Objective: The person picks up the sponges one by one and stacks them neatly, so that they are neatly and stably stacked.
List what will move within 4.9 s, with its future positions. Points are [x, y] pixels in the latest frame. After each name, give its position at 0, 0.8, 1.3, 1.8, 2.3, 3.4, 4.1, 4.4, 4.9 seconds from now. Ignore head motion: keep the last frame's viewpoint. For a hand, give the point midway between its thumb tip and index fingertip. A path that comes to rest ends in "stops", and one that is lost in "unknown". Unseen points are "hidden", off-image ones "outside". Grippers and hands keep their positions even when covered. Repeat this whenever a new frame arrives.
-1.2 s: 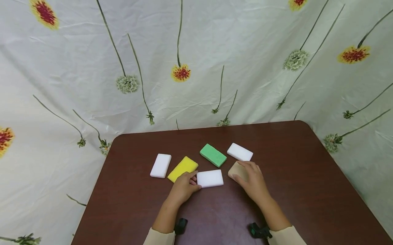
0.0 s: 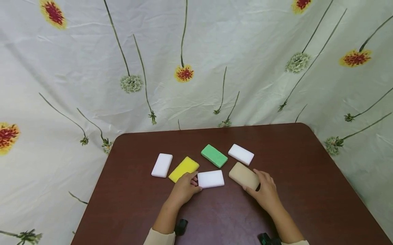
beige sponge: [244, 176] [242, 175] [235, 174] [223, 174] [217, 175] [212, 177] stops
right hand: [241, 177] [240, 177] [233, 176] [225, 175] [218, 175] [212, 175] stops

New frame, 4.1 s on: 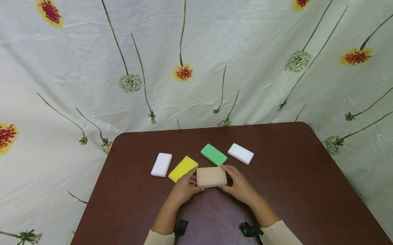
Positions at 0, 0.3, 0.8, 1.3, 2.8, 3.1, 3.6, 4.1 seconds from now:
right hand: [212, 174] [212, 174] [212, 174] [219, 168] [243, 158] stops

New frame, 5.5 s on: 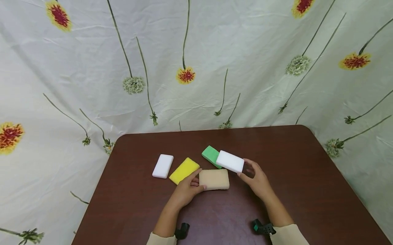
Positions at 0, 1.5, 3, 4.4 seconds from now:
white sponge: [230, 161] [214, 176] stops
right hand: [232, 165] [217, 175] [220, 165] [216, 159]

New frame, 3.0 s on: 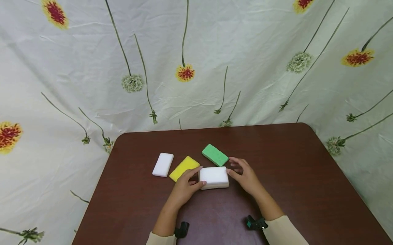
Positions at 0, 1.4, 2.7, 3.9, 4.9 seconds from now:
right hand: [220, 164] [216, 158] [217, 156] [220, 155] [226, 156]

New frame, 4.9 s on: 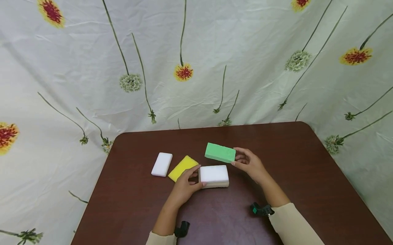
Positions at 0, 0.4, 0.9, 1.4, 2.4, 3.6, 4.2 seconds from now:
green sponge: [220, 153] [218, 161] [215, 169] stops
left hand: [195, 173] [196, 173] [195, 173] [195, 173] [195, 169] [195, 169] [185, 169]
right hand: [225, 155] [223, 161] [220, 168] [219, 170] stops

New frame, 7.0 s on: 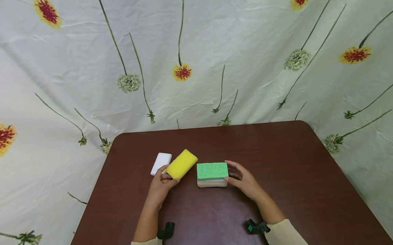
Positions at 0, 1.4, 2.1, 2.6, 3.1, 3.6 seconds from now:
yellow sponge: [182, 165] [200, 164] [209, 168] stops
left hand: [166, 172] [181, 167] [189, 168] stops

